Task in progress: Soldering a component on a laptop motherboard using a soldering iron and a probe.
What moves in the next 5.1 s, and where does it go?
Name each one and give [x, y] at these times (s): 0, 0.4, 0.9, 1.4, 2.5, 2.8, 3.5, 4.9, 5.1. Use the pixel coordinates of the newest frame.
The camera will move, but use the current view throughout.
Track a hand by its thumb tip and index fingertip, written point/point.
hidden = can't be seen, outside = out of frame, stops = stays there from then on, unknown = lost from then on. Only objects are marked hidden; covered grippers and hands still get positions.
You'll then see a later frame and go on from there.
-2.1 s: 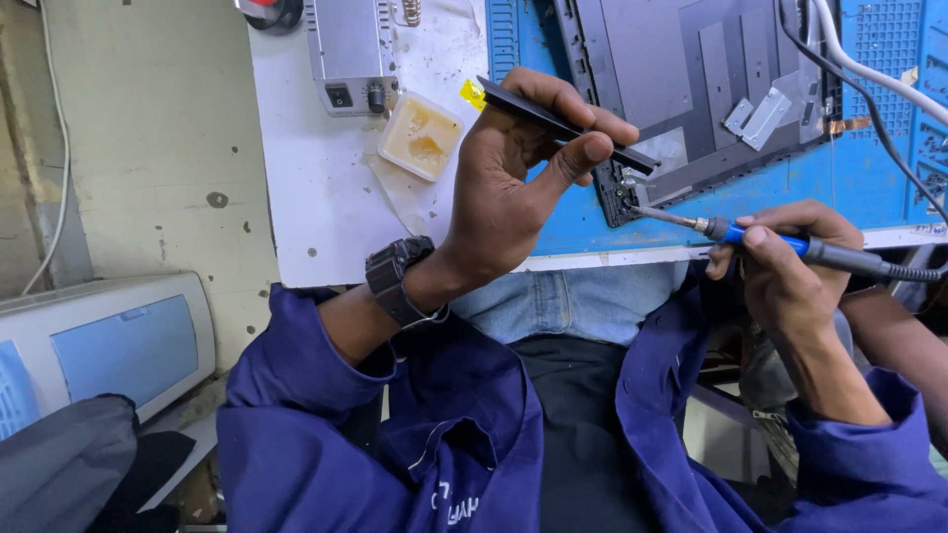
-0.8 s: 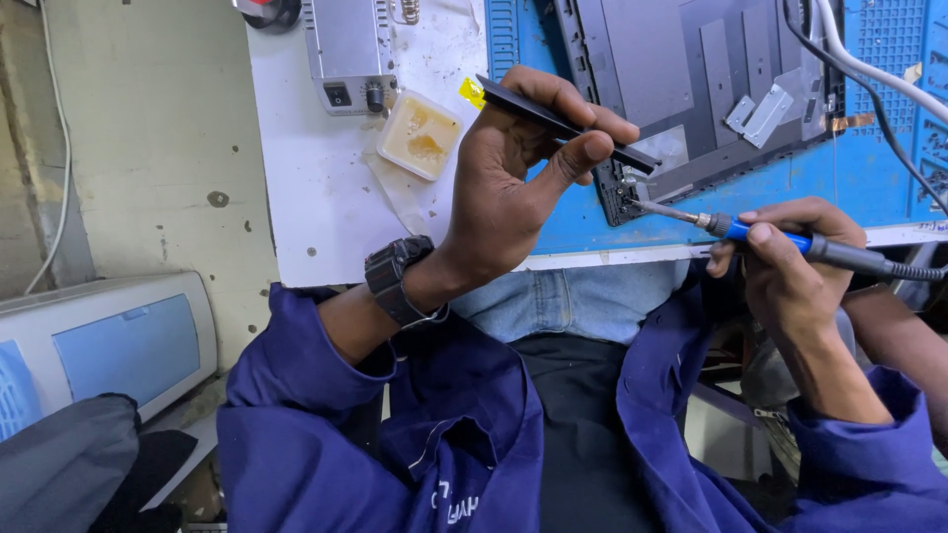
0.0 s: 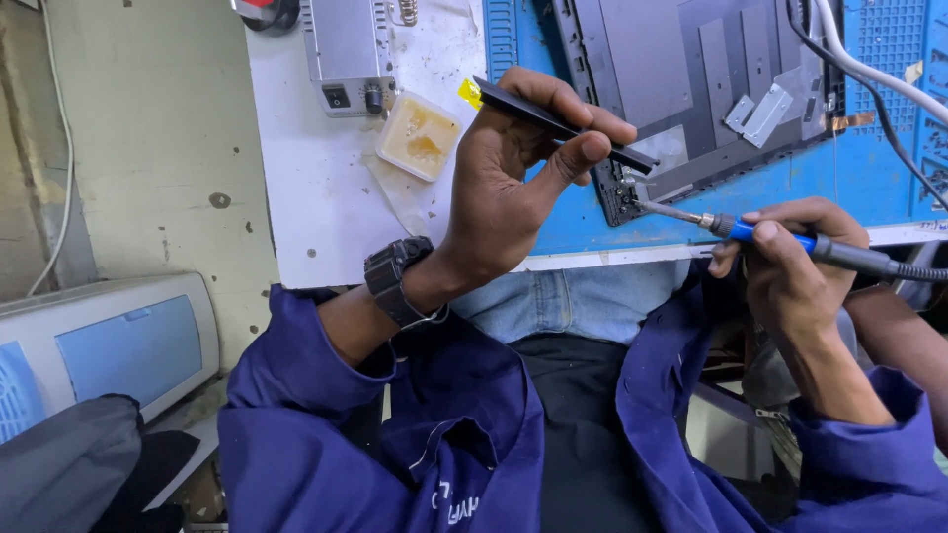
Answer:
right hand: [753, 223]/[749, 222] [742, 253]/[755, 233] [734, 253]/[742, 232] [735, 251]/[742, 232] [733, 253]/[741, 235] [728, 251]/[738, 233] [742, 250]/[740, 263] [754, 249]/[749, 234] [741, 247]/[747, 223]

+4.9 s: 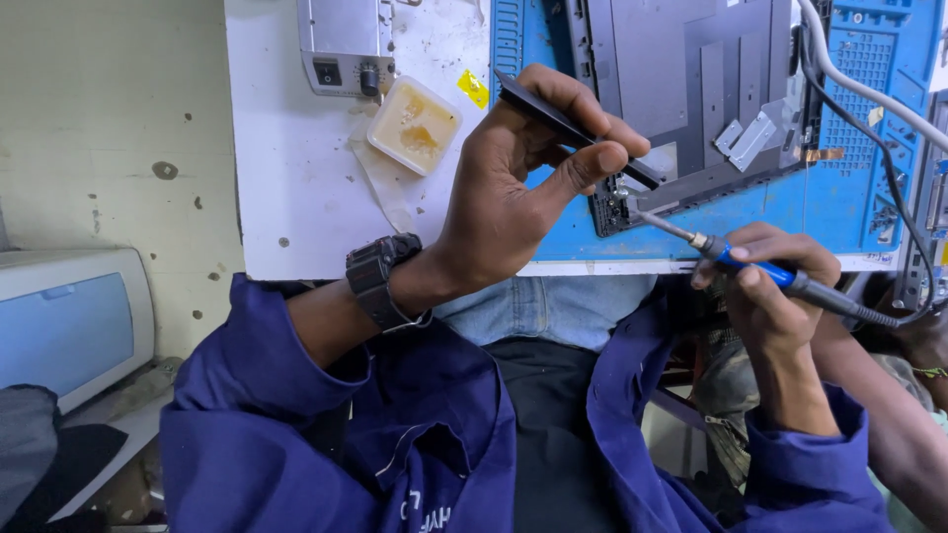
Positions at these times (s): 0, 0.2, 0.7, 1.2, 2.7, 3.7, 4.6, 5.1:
blue-handled soldering iron: [761, 269] [753, 268] [755, 269] [746, 266] [752, 268] [749, 267] [761, 286] [753, 300]
right hand: [740, 272]/[736, 256] [726, 268]/[732, 246] [724, 267]/[727, 250] [712, 268]/[720, 248] [718, 269]/[724, 254] [718, 266]/[723, 255] [719, 280]/[733, 259] [714, 277]/[722, 264]

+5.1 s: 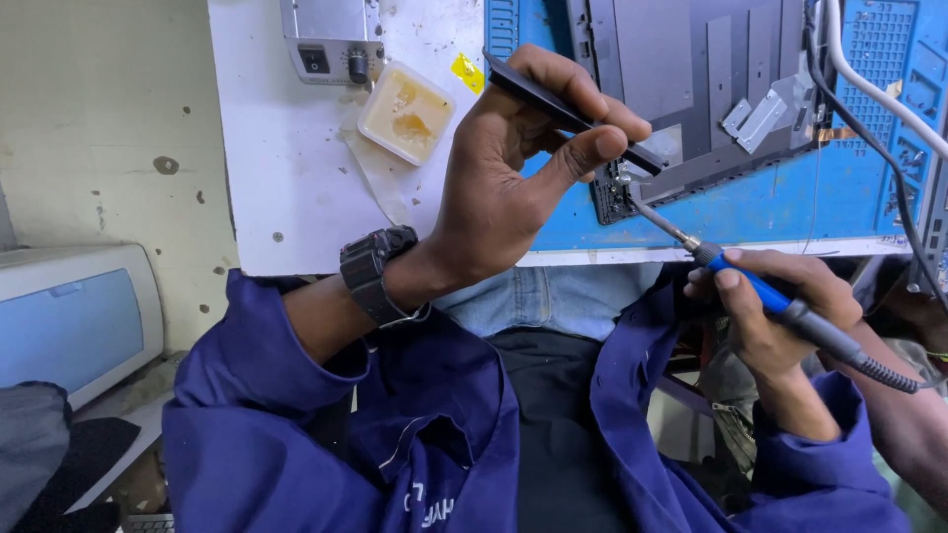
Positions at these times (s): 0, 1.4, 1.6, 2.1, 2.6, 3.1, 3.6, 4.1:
blue-handled soldering iron: [761, 290] [762, 295] [758, 291] [774, 278] [770, 252] stops
right hand: [721, 266]/[730, 253] [723, 268]/[733, 257] [716, 266]/[726, 256] [731, 270]/[747, 251] [737, 240]/[734, 236] [732, 244]/[732, 240] stops

